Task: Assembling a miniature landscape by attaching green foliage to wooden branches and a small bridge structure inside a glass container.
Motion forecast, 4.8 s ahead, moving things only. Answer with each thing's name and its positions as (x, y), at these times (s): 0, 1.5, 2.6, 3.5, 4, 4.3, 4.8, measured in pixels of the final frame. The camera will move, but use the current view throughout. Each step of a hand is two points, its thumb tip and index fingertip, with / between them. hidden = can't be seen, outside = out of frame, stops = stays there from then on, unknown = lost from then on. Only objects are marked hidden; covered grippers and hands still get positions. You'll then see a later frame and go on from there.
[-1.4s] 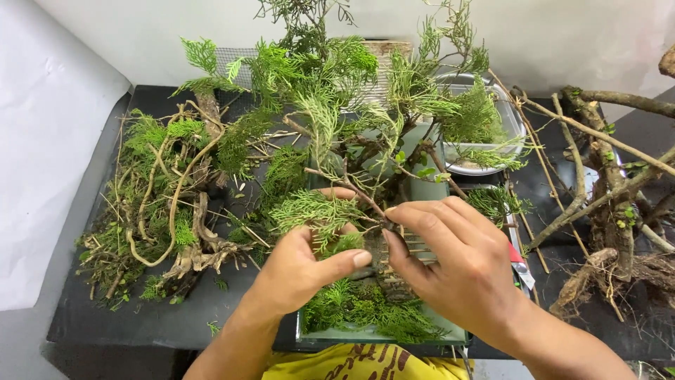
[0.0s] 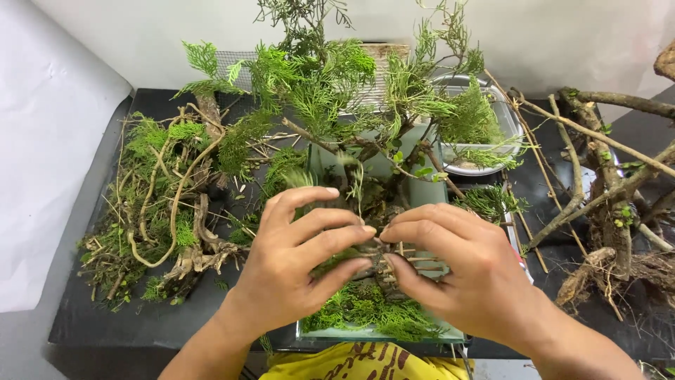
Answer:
green conifer sprig with brown stem: (343, 227) (298, 227) (311, 232) (318, 234) (328, 230) (323, 215) (323, 209)
dark blue lighter: hidden (468, 279) (582, 283) (567, 218) (465, 199) (418, 184) (408, 208)
left hand: (367, 264)/(368, 232) (319, 231)/(322, 217) (333, 238)/(343, 229) (339, 234)/(349, 236) (357, 234)/(358, 219) (348, 218)/(354, 205) (346, 211)/(353, 203)
right hand: (388, 253)/(386, 234) (496, 265)/(499, 264) (583, 261)/(587, 249) (526, 195)/(514, 206) (453, 214)/(433, 174) (425, 177)/(410, 210) (407, 179)/(419, 226)

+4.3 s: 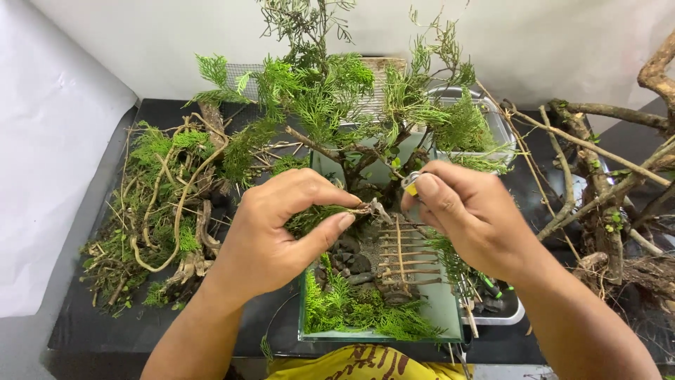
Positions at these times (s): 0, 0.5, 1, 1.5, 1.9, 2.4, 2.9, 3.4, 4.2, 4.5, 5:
dark blue lighter: (416, 187) (406, 210) (398, 209) (396, 210) (395, 209) (395, 208) (400, 202) (424, 190) (416, 183) (415, 179) (387, 195)
left hand: (351, 217)/(356, 205) (349, 212)/(355, 205) (350, 211)/(358, 204) (351, 211)/(359, 204) (350, 210)/(359, 203) (349, 211)/(357, 204) (346, 211)/(356, 203) (348, 205)/(357, 199) (348, 210)/(357, 206) (343, 207)/(351, 201) (339, 201)/(348, 198)
right hand: (422, 180)/(409, 212) (405, 183)/(417, 228) (391, 179)/(415, 229) (387, 179)/(413, 234) (387, 178)/(415, 232) (386, 176)/(412, 233) (391, 171)/(399, 224) (378, 207)/(384, 210) (372, 206)/(385, 211) (377, 199)/(387, 206) (381, 179)/(416, 219)

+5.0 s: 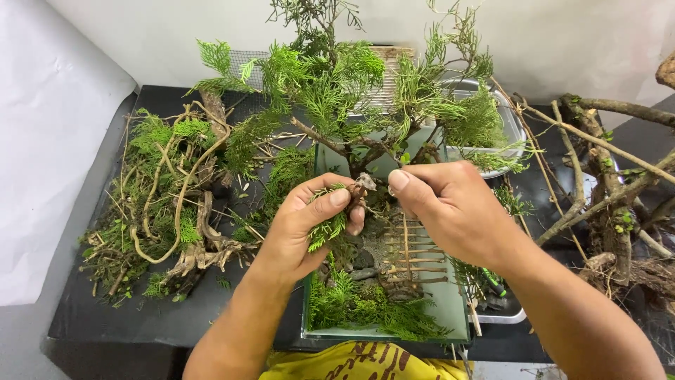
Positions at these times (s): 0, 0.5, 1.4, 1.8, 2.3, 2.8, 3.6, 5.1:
dark blue lighter: (398, 191) (397, 192) (392, 188) (394, 190) (396, 191) (422, 186) (421, 186) (433, 188)
left hand: (346, 196)/(355, 192) (350, 198)/(361, 194) (351, 200)/(363, 196) (352, 199)/(364, 195) (352, 199)/(366, 195) (352, 199)/(365, 197) (354, 203)/(366, 198) (362, 211)/(369, 213)
right hand: (391, 174)/(427, 217) (398, 166)/(411, 220) (395, 163)/(417, 218) (397, 164)/(422, 220) (398, 165)/(422, 218) (382, 199)/(419, 211) (381, 199)/(410, 216) (402, 199)/(390, 197)

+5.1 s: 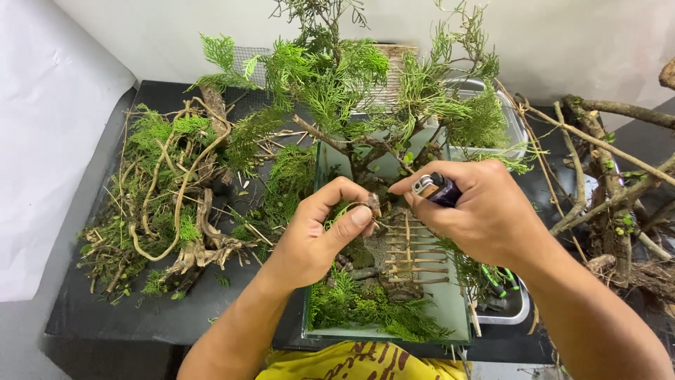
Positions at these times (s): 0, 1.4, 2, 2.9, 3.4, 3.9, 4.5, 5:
dark blue lighter: (437, 189) (407, 196) (405, 204) (408, 202) (409, 202) (408, 199) (407, 199) (403, 205)
left hand: (366, 212)/(372, 213) (366, 220)/(370, 202) (365, 214)/(368, 201) (368, 213)/(369, 200) (369, 214)/(369, 200) (367, 212)/(368, 199) (365, 213)/(368, 201) (360, 219)/(366, 207)
right hand: (406, 199)/(393, 198) (403, 178)/(442, 219) (403, 175)/(432, 228) (404, 172)/(431, 232) (403, 170)/(434, 229) (403, 169)/(434, 225) (402, 167)/(430, 227) (398, 173)/(422, 231)

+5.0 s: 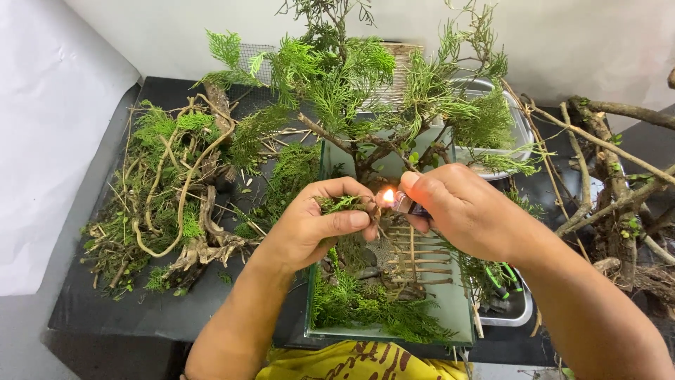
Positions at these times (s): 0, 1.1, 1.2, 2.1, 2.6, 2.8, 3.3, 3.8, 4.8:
green conifer sprig with brown stem: (346, 205) (348, 207) (347, 206) (345, 209) (355, 208) (354, 221) (374, 214) stops
dark blue lighter: (409, 205) (410, 205) (412, 205) (415, 199) (413, 193) (414, 190) stops
left hand: (366, 218)/(372, 206) (368, 220)/(373, 208) (366, 219)/(372, 207) (323, 196)/(371, 190) (360, 204)/(374, 186) (349, 197)/(371, 183) (362, 199)/(368, 180) stops
right hand: (404, 172)/(427, 231) (405, 172)/(430, 231) (405, 173)/(431, 231) (413, 167)/(435, 227) (410, 159)/(430, 221) (412, 157)/(432, 218) (410, 157)/(429, 218) (407, 162)/(433, 222) (410, 155)/(435, 214)

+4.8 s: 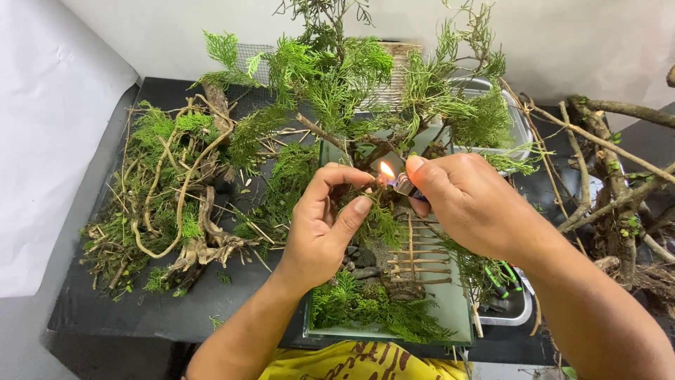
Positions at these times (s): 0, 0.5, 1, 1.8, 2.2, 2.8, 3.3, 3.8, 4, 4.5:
green conifer sprig with brown stem: (374, 211) (375, 213) (376, 215) (376, 216) (376, 216) (377, 217) (378, 217) (376, 222) (373, 219) (375, 226)
dark blue lighter: (409, 188) (411, 188) (413, 187) (413, 188) (412, 195) (413, 194) (415, 193) (420, 194) (428, 190) (420, 191)
left hand: (364, 200)/(366, 180) (365, 201)/(367, 182) (364, 201)/(369, 181) (363, 201)/(371, 184) (363, 201)/(370, 183) (364, 203)/(370, 186) (364, 202)/(371, 186) (359, 201)/(368, 191) (356, 201)/(357, 181) (363, 206)/(355, 191)
right hand: (408, 155)/(433, 215) (408, 156)/(433, 218) (409, 155)/(434, 216) (410, 154)/(438, 216) (411, 162)/(429, 222) (406, 161)/(432, 217) (407, 161)/(435, 218) (414, 156)/(434, 223) (427, 156)/(437, 222) (416, 174)/(460, 216)

